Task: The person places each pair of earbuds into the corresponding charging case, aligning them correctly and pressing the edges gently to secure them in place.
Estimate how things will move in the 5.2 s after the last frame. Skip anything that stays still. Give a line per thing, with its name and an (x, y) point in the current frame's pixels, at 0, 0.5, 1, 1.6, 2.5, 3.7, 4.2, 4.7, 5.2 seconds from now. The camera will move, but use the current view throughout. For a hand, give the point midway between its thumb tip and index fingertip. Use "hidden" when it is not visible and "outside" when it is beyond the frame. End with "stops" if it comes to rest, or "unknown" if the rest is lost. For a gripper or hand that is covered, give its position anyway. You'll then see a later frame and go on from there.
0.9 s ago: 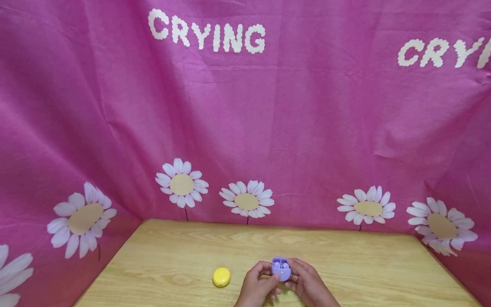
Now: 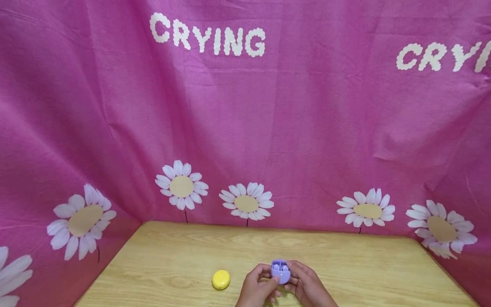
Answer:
purple earbud charging case: (281, 272) (281, 273) (279, 271) (278, 271) (278, 275) (278, 284) stops
left hand: (280, 269) (281, 270) (277, 268) (277, 267) (273, 271) (273, 275) stops
right hand: (287, 259) (286, 259) (286, 260) (285, 266) (286, 268) (287, 275) stops

